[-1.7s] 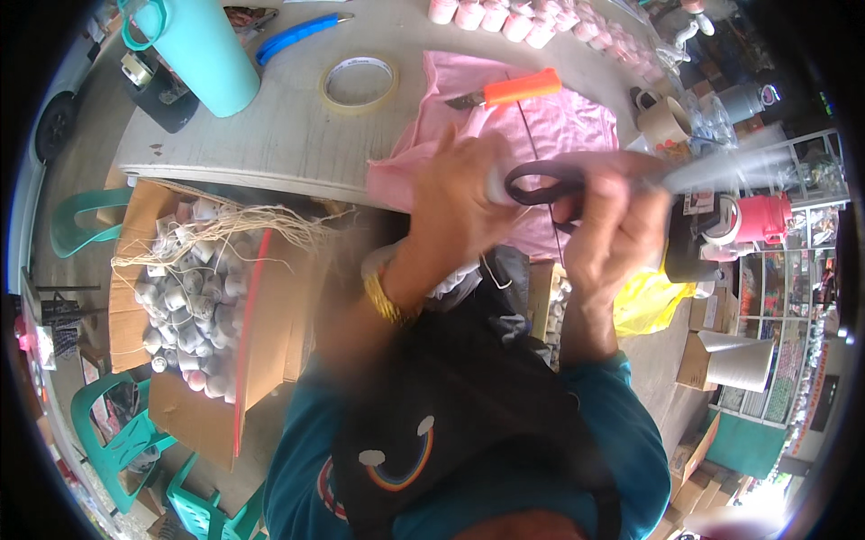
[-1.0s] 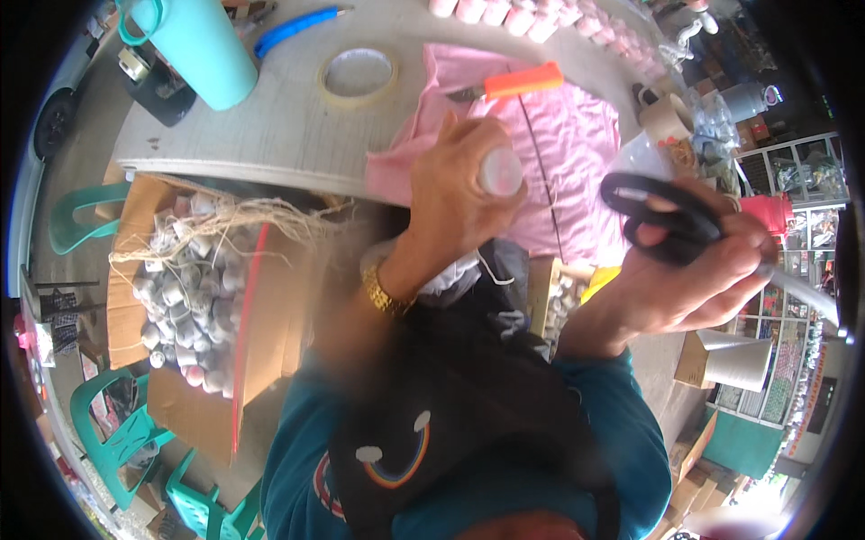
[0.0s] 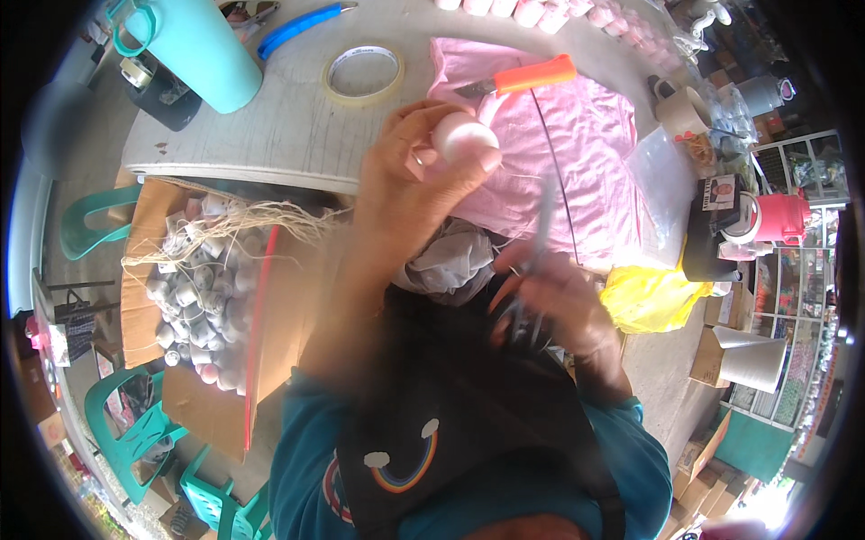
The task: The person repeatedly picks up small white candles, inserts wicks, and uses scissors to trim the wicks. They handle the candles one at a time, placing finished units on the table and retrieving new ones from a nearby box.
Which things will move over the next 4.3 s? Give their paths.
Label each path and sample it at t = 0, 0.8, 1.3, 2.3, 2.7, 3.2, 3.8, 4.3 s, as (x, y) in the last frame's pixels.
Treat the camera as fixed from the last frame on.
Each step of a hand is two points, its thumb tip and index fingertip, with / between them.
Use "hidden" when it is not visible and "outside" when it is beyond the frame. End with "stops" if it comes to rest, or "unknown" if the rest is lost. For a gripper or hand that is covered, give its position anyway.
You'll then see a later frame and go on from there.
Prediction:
small white-pink candle: (465, 140) (453, 157) (445, 169) (457, 184) (454, 162) (534, 62) (574, 17) hidden
black-handled scissors: (535, 263) (504, 231) (535, 248) (528, 263) (617, 145) (589, 142) stops
length of wick string: (554, 206) (538, 208) (551, 141) (566, 150) (498, 166) (500, 145) (502, 122) hidden
left hand: (494, 159)/(465, 116) (521, 196)/(528, 217) (436, 103)/(503, 107) (458, 123)/(516, 129) (461, 114)/(466, 87) (525, 154)/(524, 116) (487, 156)/(504, 141) (484, 155)/(476, 129)
right hand: (527, 287)/(499, 259) (512, 295)/(479, 269) (547, 318)/(520, 253) (532, 299)/(516, 253) (618, 182)/(634, 152) (490, 212)/(488, 141) (577, 17)/(580, 6) (510, 170)/(486, 141)

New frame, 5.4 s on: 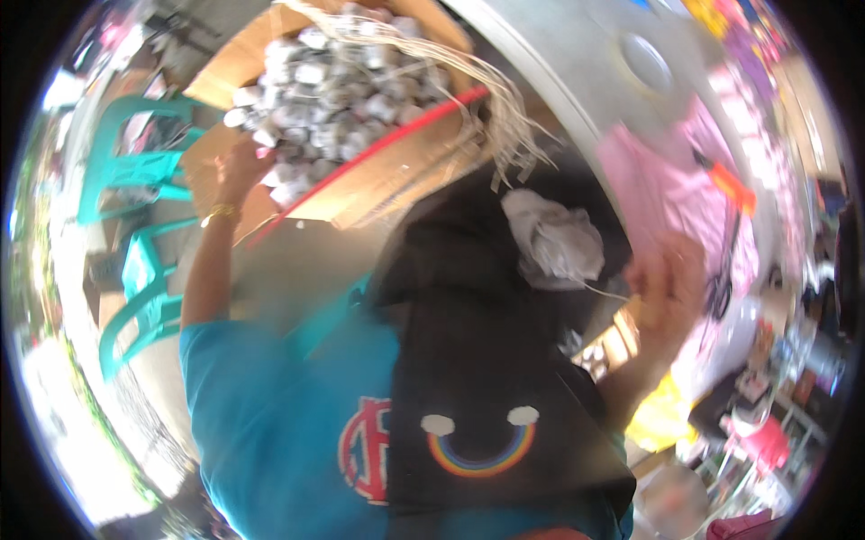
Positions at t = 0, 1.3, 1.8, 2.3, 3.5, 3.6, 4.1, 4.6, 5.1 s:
small white-pink candle: (264, 140) (632, 248) (649, 178) (685, 216) (681, 223) (679, 224) (682, 221) (681, 243) (681, 228)
white-grey rag: (554, 240) (671, 269) (552, 252) (583, 274) stops
length of wick string: (608, 292) hidden hidden hidden (693, 287) (690, 286) (688, 263) (686, 275) (683, 260)
left hand: (277, 157)/(259, 145) (669, 212)/(664, 219) (655, 118)/(673, 159) (687, 187)/(705, 196) (685, 207)/(698, 207) (684, 208)/(695, 205) (691, 229)/(698, 193) (686, 262)/(702, 215) (684, 254)/(701, 194)
right hand: (647, 266)/(647, 247) (721, 243)/(734, 244) (550, 253)/(580, 219) (686, 288)/(701, 266) (684, 260)/(700, 260) (681, 259)/(698, 258) (683, 273)/(696, 266) (685, 277)/(693, 279) (675, 260)/(693, 254)

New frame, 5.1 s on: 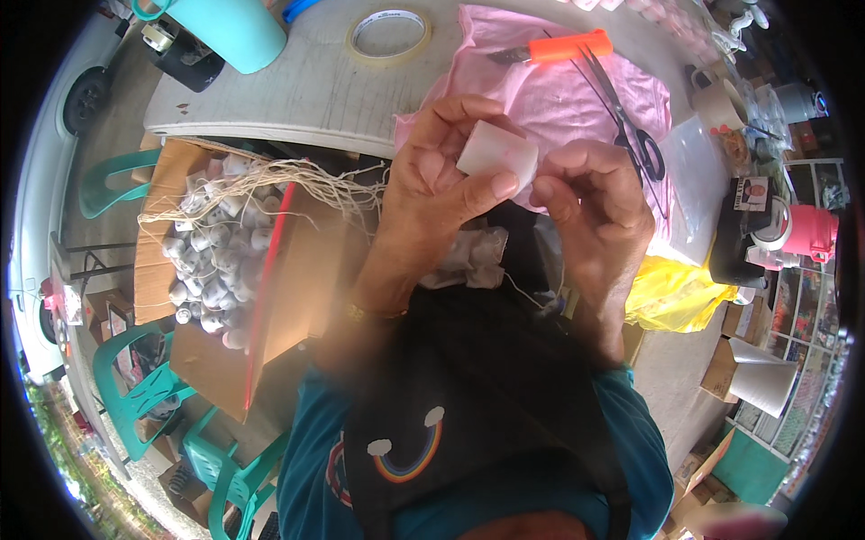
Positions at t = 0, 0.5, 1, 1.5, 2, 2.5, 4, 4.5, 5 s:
small white-pink candle: (497, 158) (517, 158) (512, 153) (509, 192) (472, 177) hidden (465, 174) (466, 184) (459, 176)
length of wick string: (541, 175) (549, 259) (550, 227) (550, 191) (548, 152) (552, 172) (527, 156) stops
left hand: (519, 180)/(496, 103) (540, 193)/(521, 102) (530, 189)/(519, 95) (493, 212)/(518, 69) (518, 166)/(523, 166) (538, 187)/(549, 163) (515, 157)/(517, 146) (509, 160)/(510, 148) (515, 163)/(517, 155)
right hand: (535, 182)/(545, 162) (545, 184)/(550, 168) (538, 184)/(543, 163) (526, 178)/(519, 160) (577, 126)/(579, 127) (564, 175)/(565, 176) (528, 163)/(556, 175) (531, 163)/(566, 170) (532, 165)/(546, 157)

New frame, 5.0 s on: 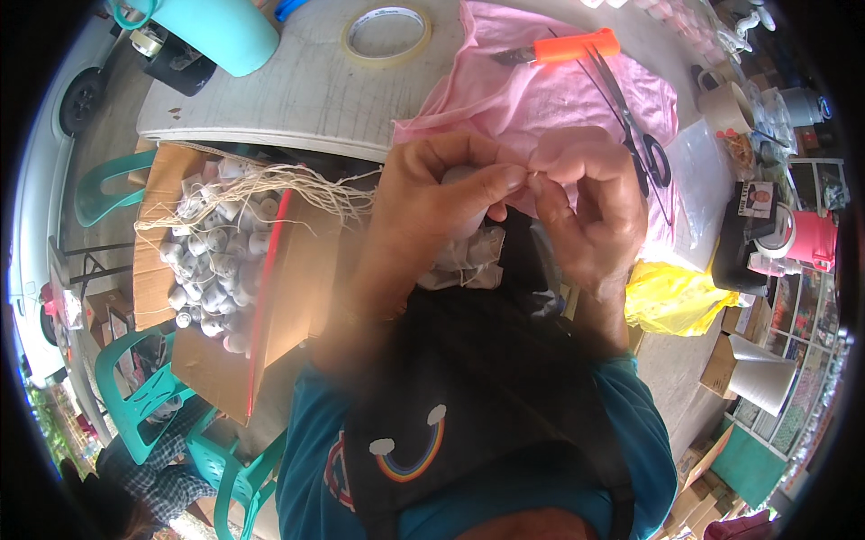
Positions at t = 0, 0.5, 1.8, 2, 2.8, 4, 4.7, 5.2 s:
small white-pink candle: (461, 186) hidden (466, 179) (456, 181) (467, 194) hidden (456, 168) (413, 152)
length of wick string: (530, 171) (535, 158) (523, 157) (517, 152) hidden (520, 168) (471, 117) (474, 220)
left hand: (520, 174)/(522, 165) (519, 166)/(516, 157) (509, 164)/(509, 147) (505, 160)/(509, 152) (520, 183)/(532, 163) (487, 177)/(500, 171) (520, 159)/(475, 81) (457, 121)/(406, 55)
right hand: (537, 175)/(553, 169) (544, 161)/(575, 139) (531, 157)/(557, 155) (529, 156)/(538, 146) (533, 182)/(547, 160) (542, 177)/(547, 161) (477, 231)/(459, 201) (552, 246)/(517, 235)

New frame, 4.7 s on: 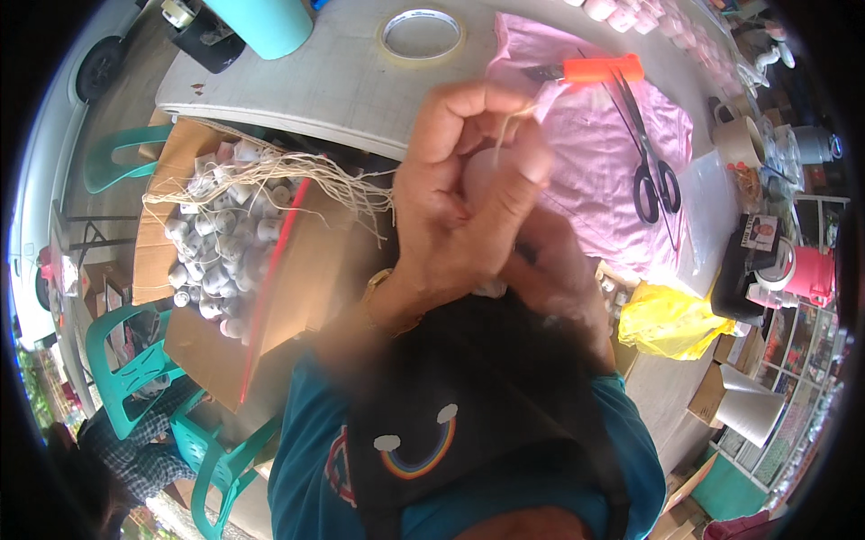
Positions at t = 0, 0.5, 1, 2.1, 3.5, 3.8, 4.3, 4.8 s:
small white-pink candle: (487, 175) (443, 155) (502, 163) (530, 220) (431, 334) (437, 350) (438, 348) (418, 331)
length of wick string: (507, 128) (496, 227) (493, 135) (598, 211) (561, 269) (541, 336) (522, 343) (524, 302)
left hand: (548, 173)/(514, 93) (493, 130)/(444, 59) (570, 155)/(493, 55) (569, 248)/(566, 137) (371, 321)/(470, 347) (399, 338)/(458, 359) (411, 341)/(466, 353) (386, 325)/(452, 323)
right hand: (493, 239)/(478, 208) (568, 260)/(535, 246) (675, 205)/(646, 176) (639, 199)/(590, 178) (574, 285)/(521, 267) (527, 366)/(512, 361) (507, 369)/(491, 367) (527, 333)/(504, 346)

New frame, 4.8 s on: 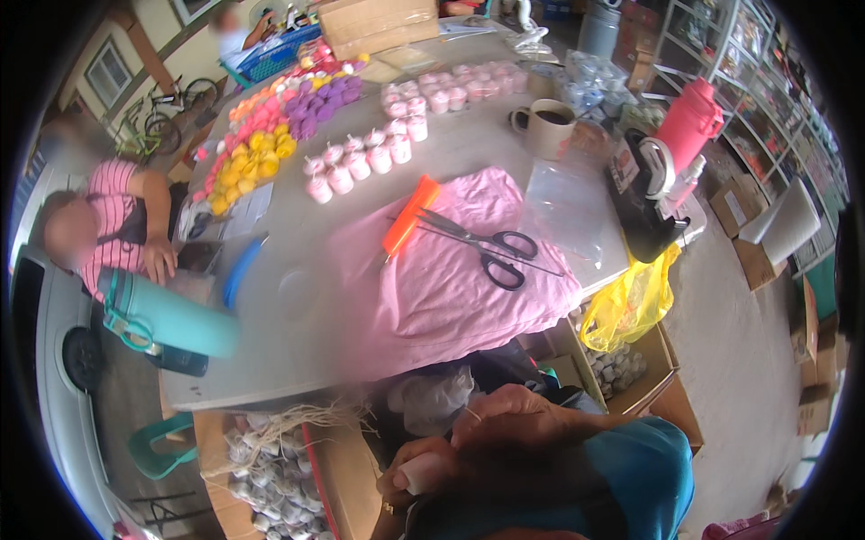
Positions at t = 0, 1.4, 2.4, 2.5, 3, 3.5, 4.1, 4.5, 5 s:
small white-pink candle: (426, 472) (430, 321) (427, 327) (422, 332) (416, 334) (399, 347) (370, 365) (371, 365) (370, 373)
black-handled scissors: (480, 243) (517, 238) (477, 295) (489, 264) (497, 267) (484, 321) (477, 354) (495, 410) (493, 372)
length of wick string: (472, 413) hidden hidden hidden hidden (430, 339) (369, 331) (393, 373) (398, 355)
left hand: (396, 481)/(450, 453) (451, 322)/(429, 321) (437, 322)/(416, 319) (442, 323)/(414, 321) (427, 342)/(410, 313) (429, 357)/(402, 323) (343, 342)/(368, 333) (341, 337)/(382, 315) (347, 338)/(391, 306)
right hand: (473, 435)/(465, 452) (501, 246)/(489, 238) (447, 324)/(439, 290) (447, 278)/(447, 263) (484, 271)/(471, 284) (469, 291)/(461, 310) (470, 376)/(465, 387) (524, 421)/(487, 433) (516, 416)/(472, 395)

